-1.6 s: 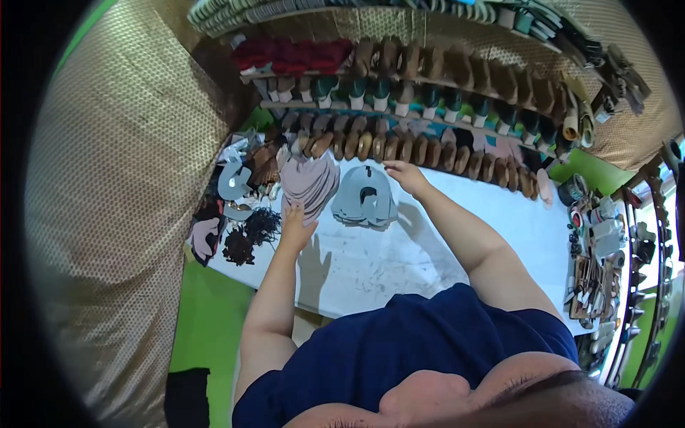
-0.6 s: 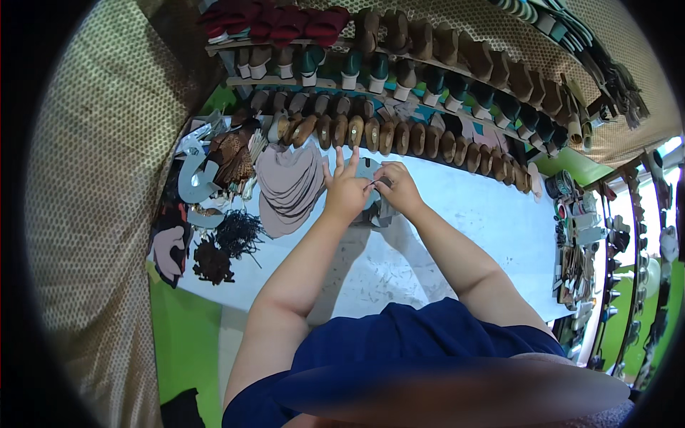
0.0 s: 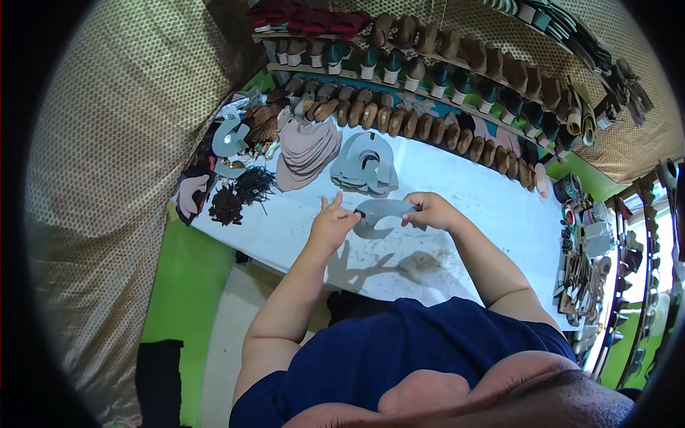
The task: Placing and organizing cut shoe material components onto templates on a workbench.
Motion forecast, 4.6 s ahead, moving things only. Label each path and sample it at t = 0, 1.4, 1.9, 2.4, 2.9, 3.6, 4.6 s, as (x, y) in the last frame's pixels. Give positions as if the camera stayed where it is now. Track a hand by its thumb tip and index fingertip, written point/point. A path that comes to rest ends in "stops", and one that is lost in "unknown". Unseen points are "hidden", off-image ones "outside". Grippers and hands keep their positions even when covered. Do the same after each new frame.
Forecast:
grey U-shaped shoe upper piece: (380, 212) (304, 218) stops
short dark brown strip: hidden hidden hidden hidden hidden (223, 203) (284, 215)
left hand: (358, 215)/(358, 216) (237, 220)/(222, 208) (231, 211)/(227, 205) (235, 203)/(232, 199) (233, 200)/(231, 197) (229, 199)/(226, 200) (281, 220)/(280, 218)
right hand: (405, 217)/(402, 216) (304, 240)/(301, 212) (304, 236)/(299, 212) (304, 233)/(299, 213) (306, 233)/(301, 213) (310, 230)/(305, 213) (291, 218)/(291, 215)

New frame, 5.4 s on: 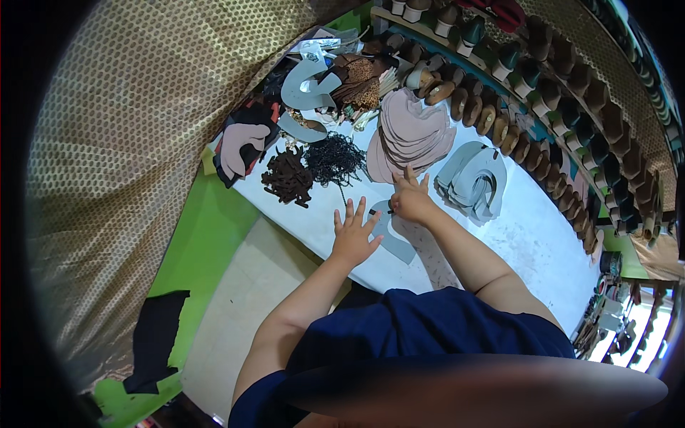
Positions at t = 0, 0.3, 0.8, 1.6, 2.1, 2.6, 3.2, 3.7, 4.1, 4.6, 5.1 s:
grey U-shaped shoe upper piece: (385, 225) (385, 225) (385, 225) (388, 227) (367, 217) (361, 218) (364, 220) stops
short dark brown strip: (391, 212) (390, 210) (390, 212) (383, 209) (357, 202) (350, 204) (360, 203) hidden hidden hidden hidden
right hand: (398, 209)/(396, 209) (395, 209)/(395, 205) (399, 224)/(393, 215) (397, 229)/(389, 213) (380, 228)/(372, 207) (375, 225)/(366, 207) (375, 223)/(368, 206) (378, 218)/(373, 204) (377, 217)/(374, 204) (381, 211)/(375, 195) (381, 211)/(373, 192)

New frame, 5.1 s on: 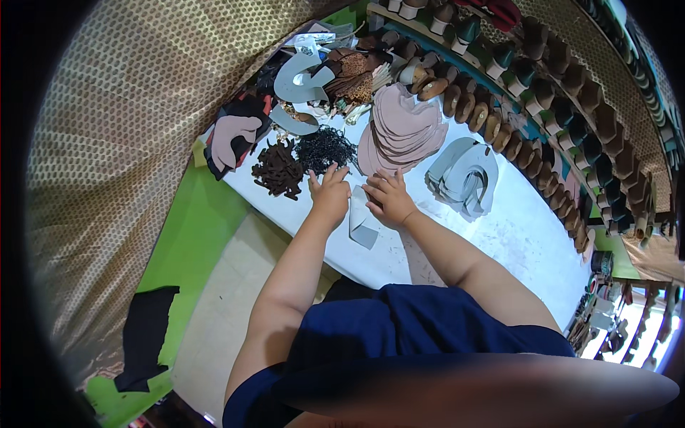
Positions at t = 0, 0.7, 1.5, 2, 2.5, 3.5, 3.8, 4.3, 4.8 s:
short dark brown strip: hidden hidden hidden hidden hidden (266, 177) (287, 172) (338, 206) (339, 204)
left hand: (345, 193)/(346, 198) (340, 191)/(341, 195) (349, 205)/(351, 189) (357, 221)/(359, 196) (261, 181)/(252, 168) (271, 173)/(269, 171) (292, 167)/(291, 165) (332, 210)/(331, 208) (337, 209)/(336, 204)
right hand: (371, 206)/(364, 187) (370, 206)/(364, 184) (373, 199)/(372, 186) (372, 202)/(373, 183) (372, 202)/(373, 181) (375, 203)/(374, 183) (375, 202)/(374, 183) (372, 199)/(372, 180) (346, 214)/(341, 202)

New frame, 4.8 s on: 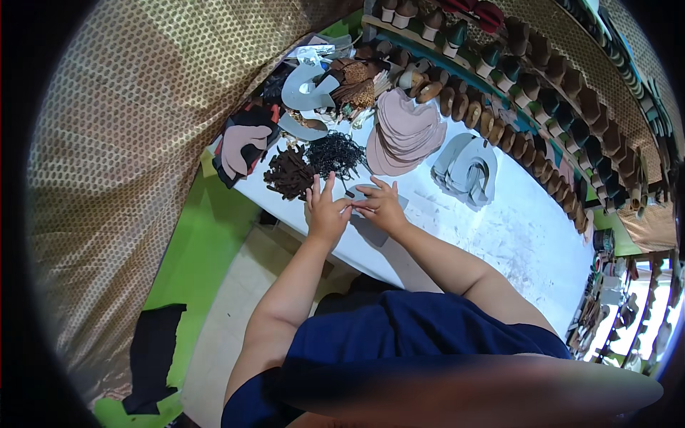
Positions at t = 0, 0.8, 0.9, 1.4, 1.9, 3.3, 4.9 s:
left hand: (351, 209)/(350, 204) (346, 218)/(335, 196) (346, 218)/(336, 197) (345, 220)/(340, 199) (345, 221)/(341, 201) (343, 218)/(341, 198) (352, 214)/(342, 206)
right hand: (359, 213)/(353, 202) (358, 212)/(359, 210) stops

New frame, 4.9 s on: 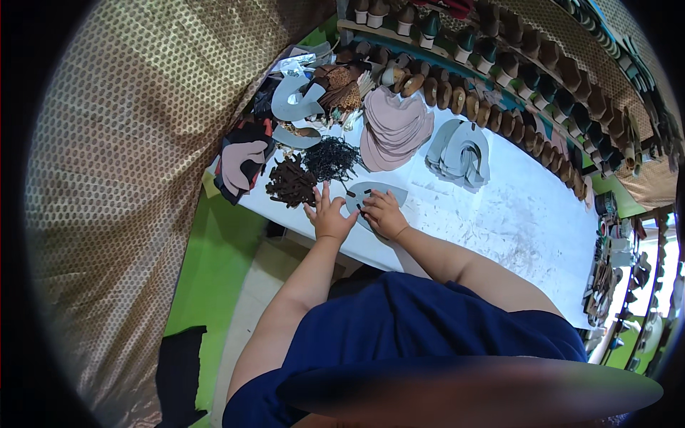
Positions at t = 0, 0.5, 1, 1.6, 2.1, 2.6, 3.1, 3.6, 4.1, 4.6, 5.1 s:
left hand: (356, 213)/(344, 206) (356, 212)/(345, 207) (354, 211)/(349, 204) (358, 209)/(357, 206) (356, 212)/(358, 208) (350, 212)/(352, 208) (353, 207)/(352, 205) (355, 208)/(355, 202) (350, 201)/(349, 200) (349, 198)/(347, 196) (347, 200)/(348, 190)
right hand: (366, 217)/(364, 211) (367, 222)/(364, 215) (364, 223)/(361, 208) (363, 224)/(362, 209) (361, 225)/(361, 209) (360, 225)/(363, 212) (360, 225)/(362, 212) (365, 223)/(364, 211) (373, 225)/(361, 196) (373, 225)/(360, 196) (368, 220)/(365, 193)

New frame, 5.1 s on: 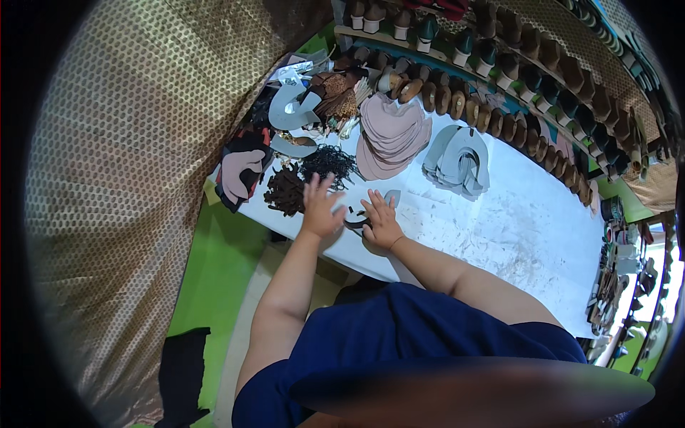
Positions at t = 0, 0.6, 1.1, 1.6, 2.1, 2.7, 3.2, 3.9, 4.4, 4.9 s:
left hand: (343, 209)/(344, 199) (349, 213)/(343, 192) (347, 224)/(330, 197) (343, 222)/(335, 198) (343, 221)/(339, 199) (337, 220)/(334, 200) stops
right hand: (364, 229)/(361, 202) (365, 224)/(365, 199) (364, 223)/(361, 207) (352, 234)/(354, 203) (359, 231)/(360, 201) (358, 241)/(350, 211) (353, 241)/(347, 210) unknown

